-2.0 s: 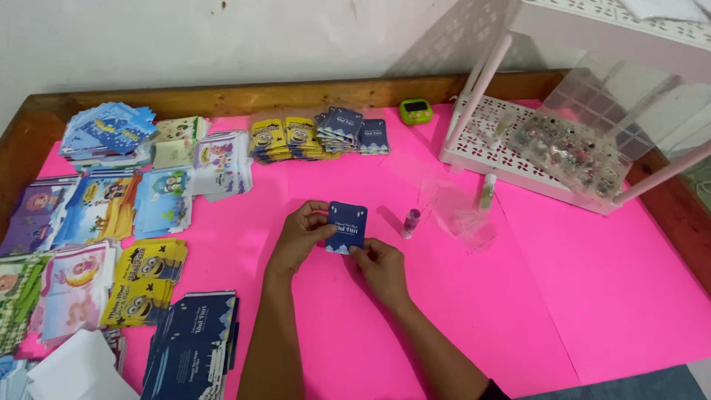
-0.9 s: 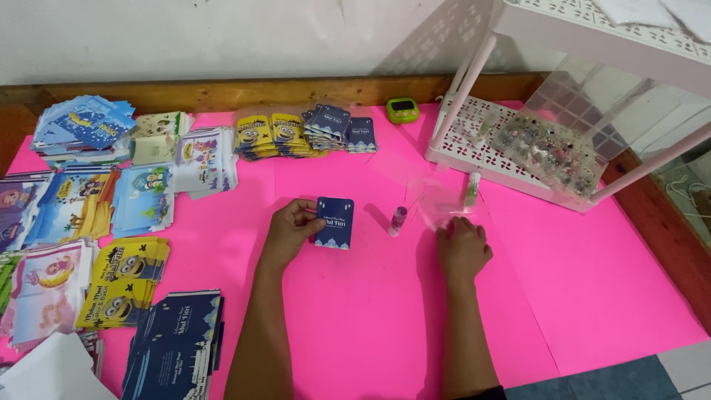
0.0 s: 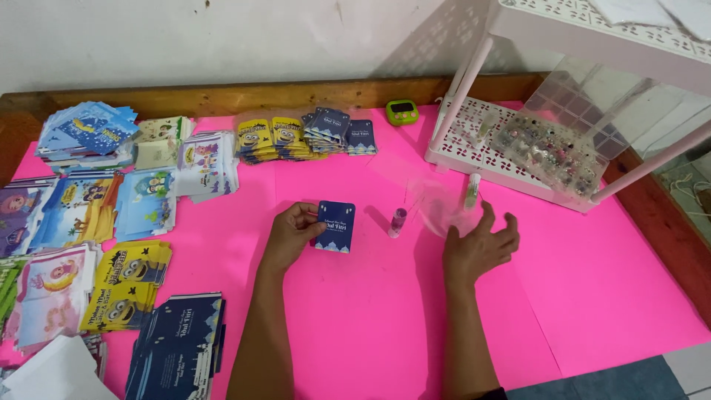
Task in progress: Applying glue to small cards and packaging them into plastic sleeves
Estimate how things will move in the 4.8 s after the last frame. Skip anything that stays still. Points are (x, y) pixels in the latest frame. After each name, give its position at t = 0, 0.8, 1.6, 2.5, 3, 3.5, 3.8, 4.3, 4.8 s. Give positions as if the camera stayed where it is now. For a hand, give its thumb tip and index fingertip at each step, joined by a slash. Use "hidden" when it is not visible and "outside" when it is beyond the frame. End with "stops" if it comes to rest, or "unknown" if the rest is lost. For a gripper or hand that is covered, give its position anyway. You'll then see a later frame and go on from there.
small navy blue greeting cards: (334, 227) (336, 226) (331, 230) (329, 230) (329, 238) (336, 246) (332, 235) (313, 208) (340, 241)
clear plastic sleeve: hidden (444, 213) (406, 224) (347, 253) (343, 276) (345, 277) (341, 269) (334, 244) (328, 278)
left hand: (326, 226)/(322, 211) (327, 227)/(322, 210) (325, 232)/(331, 224) (326, 223)/(327, 223) (333, 235)/(327, 234) (338, 240)/(333, 242) (332, 228)/(328, 233) (297, 199)/(307, 200) (346, 245)/(344, 241)
right hand: (454, 230)/(486, 207) (462, 223)/(464, 210) (431, 227)/(431, 222) (356, 244)/(359, 223) (352, 241)/(348, 254) (340, 251)/(341, 247) (341, 254)/(346, 245) (348, 255)/(349, 234) (346, 263)/(346, 259)

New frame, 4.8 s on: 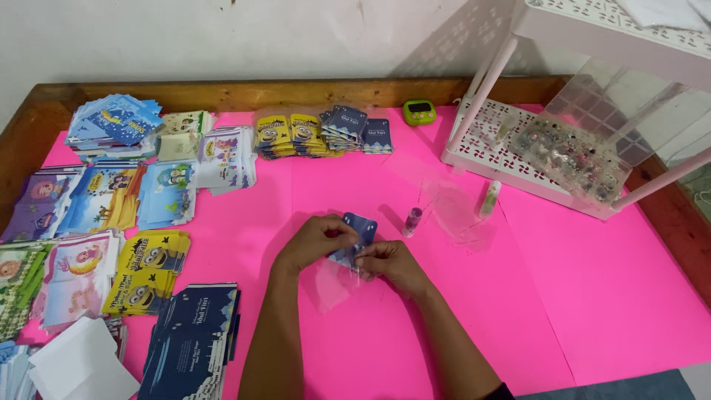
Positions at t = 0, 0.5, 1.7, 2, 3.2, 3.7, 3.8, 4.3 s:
small navy blue greeting cards: (352, 240) (349, 239) (353, 221) (338, 206) (346, 223) (349, 226) (349, 228) (350, 234)
clear plastic sleeve: (339, 276) (347, 270) (363, 271) (362, 263) (363, 268) (355, 274) stops
left hand: (358, 244)/(356, 240) (354, 244)/(350, 239) (357, 232)/(359, 227) (334, 217)/(339, 200) (337, 225)/(338, 202) (344, 225)/(343, 196) (345, 226)/(344, 199) (344, 225)/(348, 202)
right hand: (358, 262)/(358, 258) (362, 245)/(358, 243) (347, 255)/(353, 237) (357, 245)/(363, 241) (368, 237)/(366, 238) (354, 249)/(353, 245) (353, 248)/(352, 243) (355, 247)/(355, 238)

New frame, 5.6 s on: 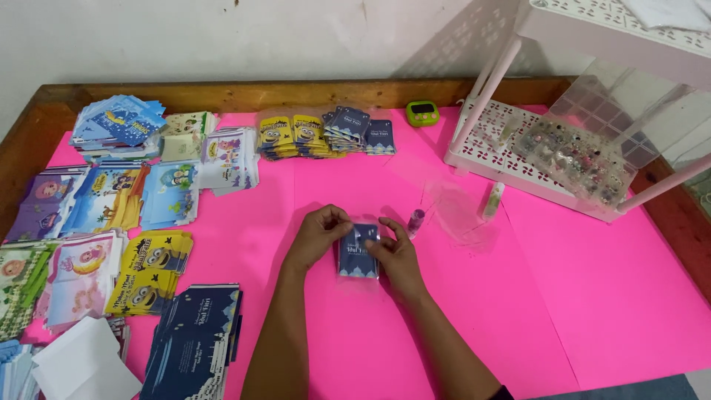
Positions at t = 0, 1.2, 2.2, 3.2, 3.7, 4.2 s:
small navy blue greeting cards: (359, 251) (357, 243) (358, 248) (357, 234) (357, 241) (354, 241)
clear plastic sleeve: (359, 252) (357, 243) (357, 243) (356, 232) (356, 236) (351, 232)
left hand: (352, 229)/(351, 219) (345, 217)/(347, 214) (353, 225)/(351, 217) (347, 220)/(345, 206) (343, 216)/(342, 208) (337, 208)/(330, 193)
right hand: (366, 245)/(377, 223) (360, 253)/(368, 227) (357, 251)/(362, 229) (359, 257)/(365, 230) (363, 249)/(362, 239) (369, 248)/(370, 245)

